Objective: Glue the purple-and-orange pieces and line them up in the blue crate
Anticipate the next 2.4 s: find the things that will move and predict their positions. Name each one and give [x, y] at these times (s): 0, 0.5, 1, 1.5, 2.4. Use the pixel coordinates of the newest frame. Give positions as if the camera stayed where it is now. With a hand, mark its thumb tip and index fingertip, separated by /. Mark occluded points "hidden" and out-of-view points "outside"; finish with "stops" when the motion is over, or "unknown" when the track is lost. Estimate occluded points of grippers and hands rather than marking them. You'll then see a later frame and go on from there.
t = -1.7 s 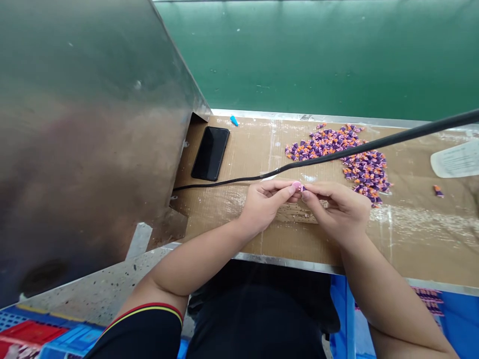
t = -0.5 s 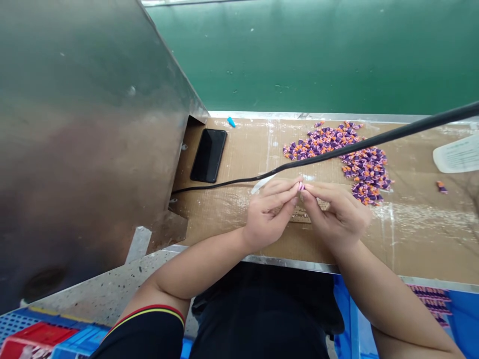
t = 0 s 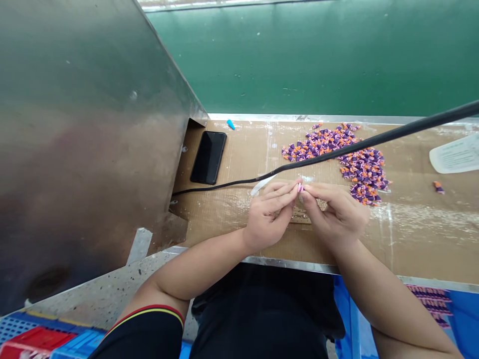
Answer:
purple-and-orange piece: [301, 186] [301, 188] [350, 193] [399, 238] hidden
small pink piece: [299, 186] [299, 186] [344, 193] [392, 236] hidden
left hand: [294, 203]/[307, 188] [293, 202]/[307, 187] [299, 208]/[311, 188] [299, 210]/[312, 199] [307, 209]/[311, 202]
right hand: [302, 191]/[299, 193] [302, 192]/[298, 193] [352, 197]/[348, 188] [401, 243]/[385, 233] [455, 316]/[461, 322]

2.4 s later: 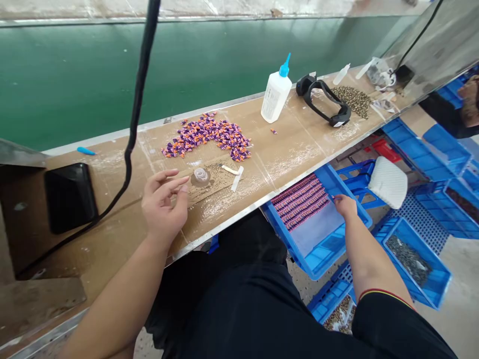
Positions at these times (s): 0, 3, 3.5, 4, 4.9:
purple-and-orange piece: hidden hidden [197, 169] [198, 172] [187, 172]
small pink piece: hidden hidden hidden [153, 254] [176, 178]
right hand: [329, 197]/[333, 197] [213, 145]/[211, 143] [197, 168]/[194, 170] [198, 170]/[199, 174] [190, 170]/[186, 173]

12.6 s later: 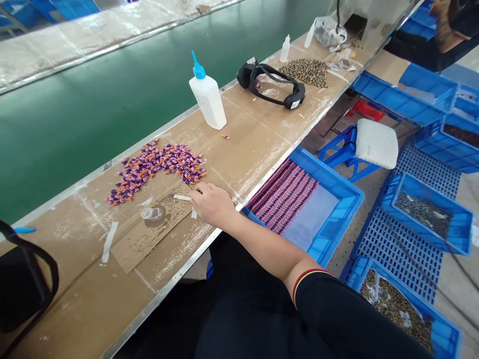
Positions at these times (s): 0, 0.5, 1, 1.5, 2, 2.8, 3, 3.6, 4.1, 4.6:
purple-and-orange piece: hidden hidden hidden hidden [159, 182] [133, 223] [117, 228] [115, 235] [110, 241] [109, 242]
small pink piece: hidden hidden hidden [89, 252] [75, 258] [104, 240] [108, 243] [110, 240] [106, 242] [107, 243]
right hand: [191, 198]/[191, 199] [191, 201]/[190, 199] [194, 205]/[190, 199] [189, 183]/[190, 178] [156, 185]/[163, 183] [131, 222]/[136, 224] [116, 230]/[118, 227] [115, 239]/[117, 234] [119, 242]/[117, 240] [117, 242]/[109, 244]

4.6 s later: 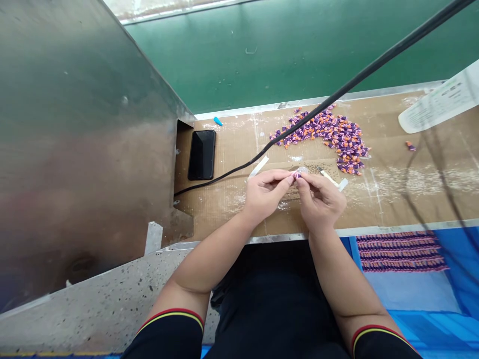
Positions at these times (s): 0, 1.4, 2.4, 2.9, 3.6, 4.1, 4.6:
purple-and-orange piece: [297, 176] [304, 172] [450, 256] [443, 253] stops
left hand: [298, 177]/[297, 177] [299, 183]/[303, 173] [296, 172]/[293, 156] [298, 172]/[293, 162] [298, 172]/[288, 163] stops
right hand: [299, 179]/[295, 176] [304, 176]/[299, 175] [453, 255]/[446, 252] [449, 254]/[440, 251] [441, 254]/[440, 252] [445, 254]/[441, 251] [446, 257]/[438, 250]

